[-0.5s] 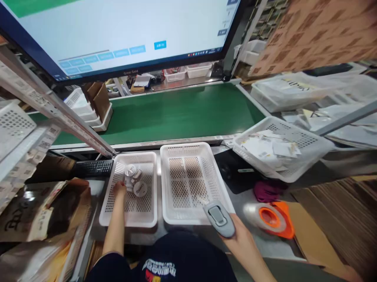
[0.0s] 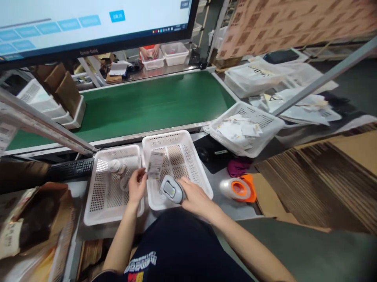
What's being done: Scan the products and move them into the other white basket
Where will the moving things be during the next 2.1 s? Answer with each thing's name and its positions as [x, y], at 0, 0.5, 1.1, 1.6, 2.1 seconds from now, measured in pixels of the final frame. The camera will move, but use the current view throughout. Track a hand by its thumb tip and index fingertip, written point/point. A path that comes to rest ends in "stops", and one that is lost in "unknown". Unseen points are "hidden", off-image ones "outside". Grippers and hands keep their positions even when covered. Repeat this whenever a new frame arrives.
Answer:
gray handheld barcode scanner: [171, 189] [193, 202] [170, 186] [189, 188] [161, 177]
white barcode paper slip: [156, 164] [178, 186] [178, 186] [178, 186] hidden
small round container with white label: [125, 183] [127, 179] [156, 168] [163, 173] hidden
small round container with white label: [115, 166] [115, 166] [115, 166] [117, 164] [140, 162]
left hand: [144, 174]/[143, 170] [131, 177]/[126, 175] [151, 167]/[157, 166] [122, 161]/[116, 160] [131, 157]/[141, 156]
right hand: [183, 200]/[177, 193] [197, 211]/[192, 203] [176, 196]/[174, 189] [185, 194]/[188, 191] [164, 186]/[164, 180]

